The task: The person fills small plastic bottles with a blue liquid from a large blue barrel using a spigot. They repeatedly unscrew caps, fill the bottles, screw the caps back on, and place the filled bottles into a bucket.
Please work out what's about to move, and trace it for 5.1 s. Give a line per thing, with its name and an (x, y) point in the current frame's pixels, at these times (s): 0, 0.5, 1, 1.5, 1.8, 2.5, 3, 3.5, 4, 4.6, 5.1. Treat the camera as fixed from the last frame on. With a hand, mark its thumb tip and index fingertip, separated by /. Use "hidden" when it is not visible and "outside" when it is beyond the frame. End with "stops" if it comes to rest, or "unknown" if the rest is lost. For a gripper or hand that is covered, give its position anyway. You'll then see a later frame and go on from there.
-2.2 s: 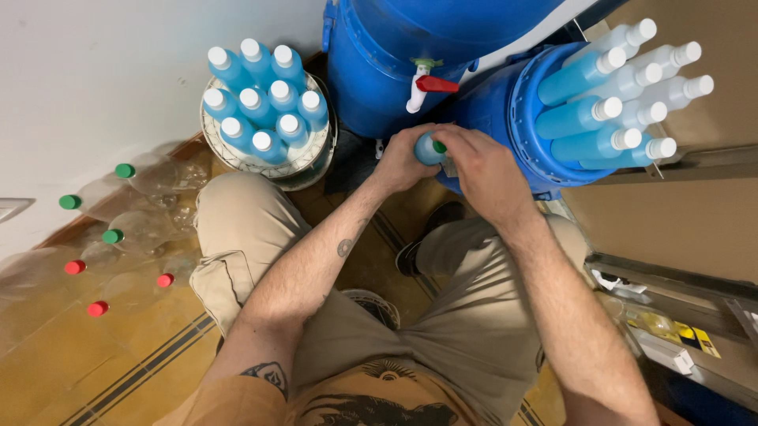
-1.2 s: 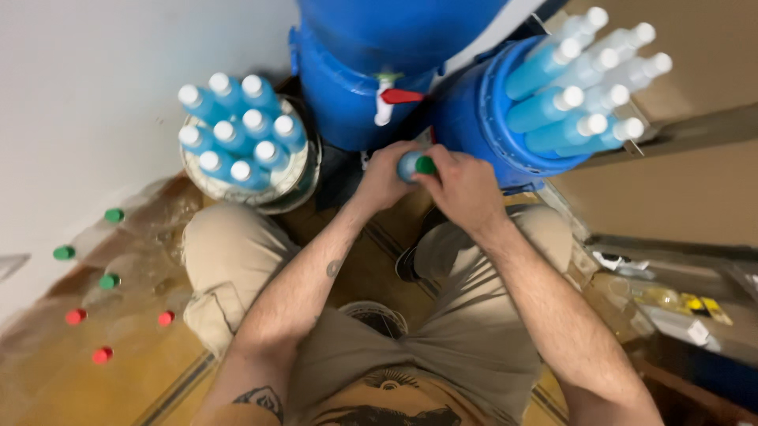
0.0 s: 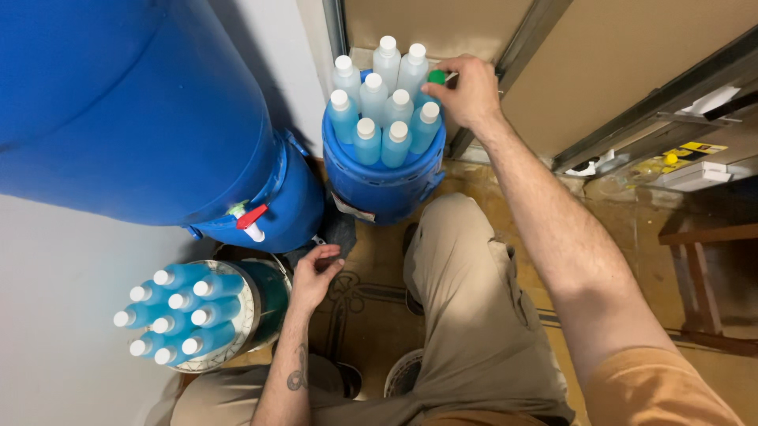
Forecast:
small translucent plastic bottle: (411, 75) (411, 72) (410, 134) (282, 275) (272, 274) (269, 274) (272, 272) (278, 245) (276, 236) stops
white screw cap: (417, 51) (417, 52) (348, 155) (273, 266) (256, 270) (251, 270) (255, 267) hidden hidden hidden hidden
left hand: (341, 261)/(340, 250) (342, 263)/(340, 252) (333, 259)/(318, 231) (314, 267)/(292, 251) (314, 264)/(294, 245) (313, 262)/(293, 245) (313, 264)/(294, 243) (301, 246)/(281, 228) (300, 239)/(277, 221) (302, 236)/(279, 219) (298, 241)/(277, 221)
right hand: (420, 88)/(431, 72) (408, 69)/(417, 57) (393, 138)/(425, 117) (277, 275)/(280, 263) (263, 276)/(240, 252) (270, 266)/(247, 262) (261, 266)/(251, 258) (248, 205)/(252, 195) (267, 218)/(275, 205) (278, 266)/(300, 265) (378, 252)/(397, 245)

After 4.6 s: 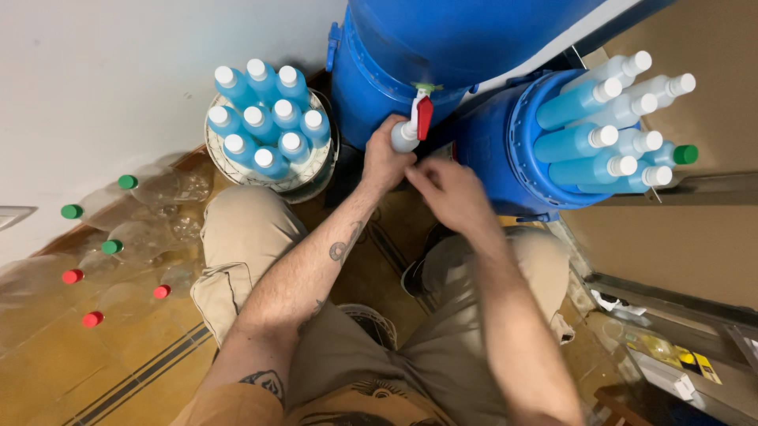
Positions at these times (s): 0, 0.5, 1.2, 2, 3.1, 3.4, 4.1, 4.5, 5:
right hand: (406, 170)/(413, 184) (478, 233)/(490, 240) (490, 230)/(497, 244) (491, 230)/(500, 246) (492, 231)/(500, 245) (491, 230)/(498, 241) (491, 230)/(498, 239) stops

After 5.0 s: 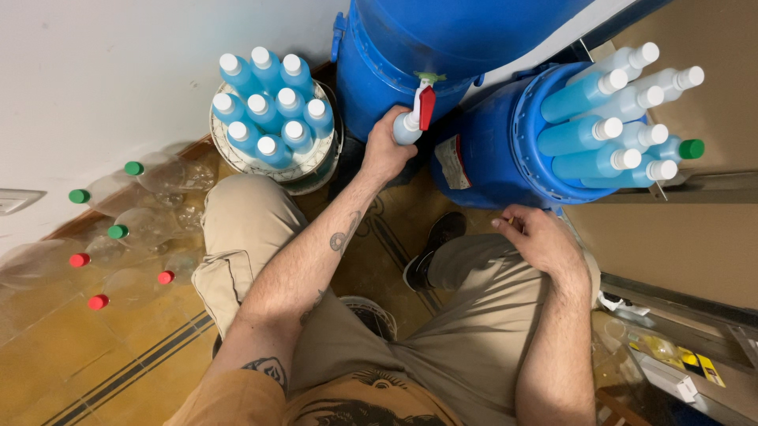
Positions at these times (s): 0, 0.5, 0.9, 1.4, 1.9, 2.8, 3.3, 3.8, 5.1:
small translucent plastic bottle: (406, 129) (408, 129) (408, 129) (408, 129) (409, 131) (414, 136) (435, 166) stops
white screw cap: hidden hidden hidden hidden hidden (472, 184) (452, 163) (446, 161) (445, 160)
red spigot handle: (426, 108) (426, 108) (430, 107) (430, 105) (434, 98) (445, 102) stops
left hand: (412, 150)/(417, 118) (414, 149)/(419, 118) (414, 150)/(419, 120) (414, 149)/(420, 119) (417, 155)/(419, 121) (418, 156)/(424, 123) (445, 187)/(460, 150) (439, 184)/(454, 148) (435, 181)/(452, 148)
right hand: (496, 225)/(502, 228) (472, 202)/(470, 188) (427, 134)/(438, 118) (420, 124)/(440, 118) (460, 104)/(447, 84) (477, 185)/(469, 164) (438, 166)/(445, 150) (448, 175)/(443, 153) (453, 169)/(449, 153)

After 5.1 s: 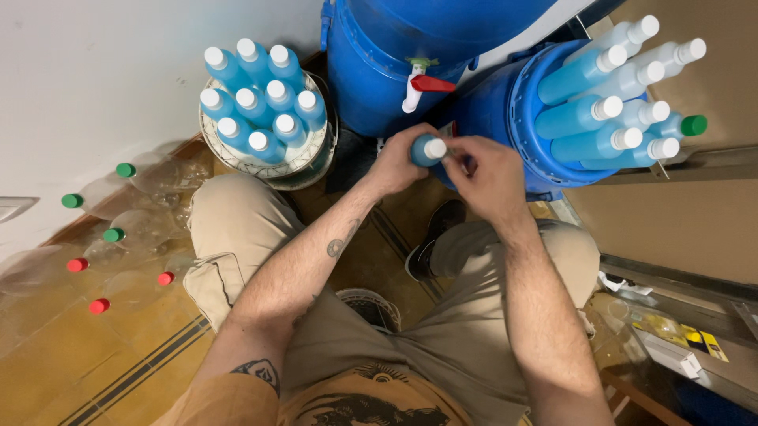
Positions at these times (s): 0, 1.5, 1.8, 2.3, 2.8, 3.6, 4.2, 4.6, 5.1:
small translucent plastic bottle: (425, 150) outside (709, 95) (675, 102) stops
white screw cap: (436, 148) outside outside (707, 94) stops
small translucent plastic bottle: (664, 59) (664, 59) (664, 59) (664, 59) (657, 70) (426, 162) (421, 156) stops
white screw cap: (695, 49) (695, 49) (695, 49) (695, 49) (687, 56) (446, 150) (433, 143) (440, 145) (439, 140)
left hand: (428, 170)/(444, 135) (399, 213)/(406, 196) (400, 214)/(408, 195) (402, 213)/(409, 194) (401, 211)/(408, 191) (435, 185)/(430, 151) (434, 176)/(432, 143) stops
right hand: (445, 157)/(440, 140) outside (733, 74)/(749, 79) (655, 83)/(686, 91) (650, 53)/(664, 53) (427, 154)/(440, 135) (443, 151)/(433, 116) (439, 143)/(436, 129) (433, 140)/(427, 125)

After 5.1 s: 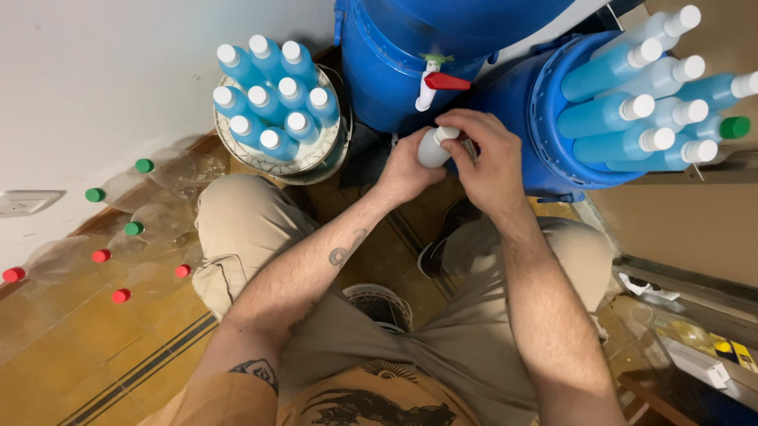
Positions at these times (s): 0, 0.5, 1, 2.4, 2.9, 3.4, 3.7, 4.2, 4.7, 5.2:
small translucent plastic bottle: (432, 149) (428, 143) (414, 121) stops
white screw cap: (448, 135) (451, 116) hidden hidden hidden hidden hidden hidden hidden hidden
red spigot handle: (447, 82) (447, 82) (449, 85) (431, 95) stops
left hand: (444, 172)/(447, 139) (438, 171)/(437, 136) (430, 141)/(424, 116) (426, 137)/(423, 104) (431, 143)/(425, 108) stops
right hand: (443, 135)/(437, 119) (446, 125)/(440, 108) (448, 96)/(458, 94) (416, 199)/(425, 208) (425, 225)/(441, 232) (416, 244)/(436, 243) (411, 221)/(429, 233) (425, 233)/(420, 227) (415, 239)/(428, 239) (418, 230)/(424, 235)

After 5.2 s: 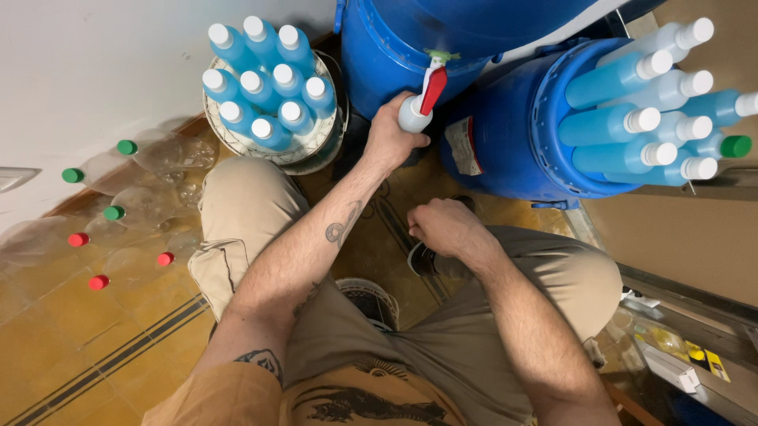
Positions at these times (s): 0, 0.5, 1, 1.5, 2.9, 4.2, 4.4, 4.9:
small translucent plastic bottle: (413, 115) (414, 115) (413, 114) (414, 115) (417, 115) (417, 121) (431, 146) (433, 162)
white screw cap: hidden hidden hidden hidden hidden (488, 179) (486, 157) (446, 161)
red spigot handle: (434, 91) (434, 91) (434, 91) (434, 91) (442, 91) (454, 80) stops
left hand: (432, 142)/(426, 101) (432, 142)/(427, 100) (432, 143)/(426, 101) (431, 142)/(427, 101) (433, 139)/(431, 105) (430, 148)/(427, 109) (439, 170)/(444, 133) (450, 186)/(460, 147)
right hand: (412, 229)/(417, 234) (410, 227)/(417, 235) (412, 243)/(424, 242) (409, 245)/(425, 243) (414, 107)/(449, 83) (488, 182)/(468, 169) (473, 166)/(483, 143) (446, 166)/(438, 148)

